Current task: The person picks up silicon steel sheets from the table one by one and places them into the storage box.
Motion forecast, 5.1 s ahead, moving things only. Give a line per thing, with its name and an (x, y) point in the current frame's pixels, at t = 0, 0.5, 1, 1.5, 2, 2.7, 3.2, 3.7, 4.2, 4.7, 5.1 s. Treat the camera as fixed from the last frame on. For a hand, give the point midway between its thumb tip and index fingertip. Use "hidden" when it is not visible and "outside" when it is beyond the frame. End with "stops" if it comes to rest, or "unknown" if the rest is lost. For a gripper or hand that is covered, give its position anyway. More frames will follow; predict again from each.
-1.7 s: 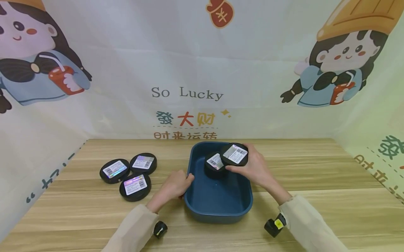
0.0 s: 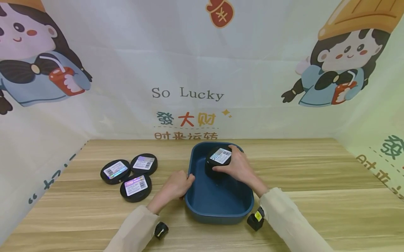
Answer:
left hand: (187, 178) (187, 178) (187, 178) (187, 178) (187, 178) (187, 178) (187, 178) (187, 177) (188, 174) (162, 170) (141, 169)
right hand: (216, 154) (215, 154) (214, 154) (213, 155) (215, 154) (233, 160) (236, 170) stops

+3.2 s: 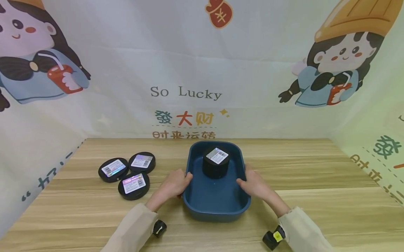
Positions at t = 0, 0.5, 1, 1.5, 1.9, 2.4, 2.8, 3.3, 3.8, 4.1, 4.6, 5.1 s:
round black disc with label: (134, 185) (134, 185) (134, 185) (134, 185) (134, 185) (134, 185) (134, 185) (136, 184) (137, 184) (140, 182) (144, 173) (153, 165)
left hand: (185, 176) (185, 175) (186, 173) (161, 168) (139, 168) (136, 176) (136, 183) (135, 183) (135, 184) (138, 180) (142, 170) (150, 162)

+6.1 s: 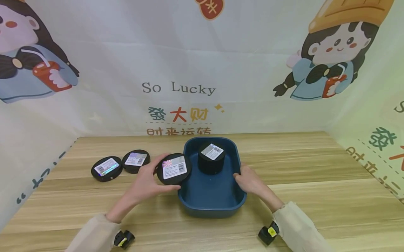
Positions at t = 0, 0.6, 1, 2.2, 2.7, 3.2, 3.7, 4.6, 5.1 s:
round black disc with label: (174, 169) (198, 178) (208, 180) (215, 189) (216, 191) (213, 192) stops
left hand: (173, 166) (195, 173) (203, 175) (211, 184) (210, 186) (205, 191) (203, 190) (198, 168) (174, 157)

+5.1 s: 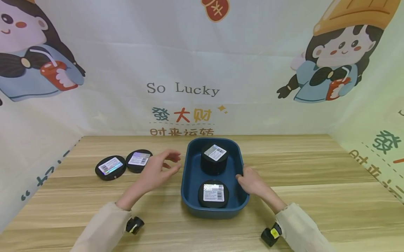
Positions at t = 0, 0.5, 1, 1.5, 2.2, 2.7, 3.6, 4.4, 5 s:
round black disc with label: (110, 167) (110, 167) (110, 167) (110, 167) (112, 167) (112, 167) (107, 156) (128, 150) (149, 157)
left hand: (177, 157) (150, 158) (123, 158) (112, 168) (113, 170) (113, 169) (109, 155) (128, 149) (148, 155)

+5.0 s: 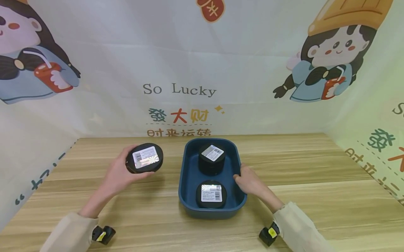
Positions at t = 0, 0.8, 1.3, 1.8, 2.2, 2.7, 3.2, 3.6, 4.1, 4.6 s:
round black disc with label: (145, 158) (168, 167) (181, 171) (193, 176) (202, 179) (208, 182) (210, 186) (212, 188) stops
left hand: (144, 156) (166, 164) (178, 168) (189, 171) (197, 174) (202, 178) (204, 181) (206, 183) stops

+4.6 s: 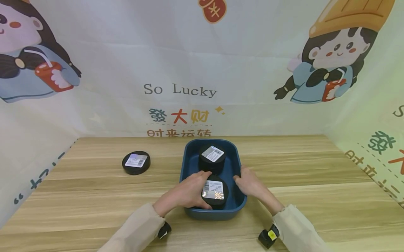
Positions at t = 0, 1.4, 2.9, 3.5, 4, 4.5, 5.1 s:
left hand: (206, 185) (207, 186) (160, 156) (146, 156) (136, 154) (133, 160) (134, 165)

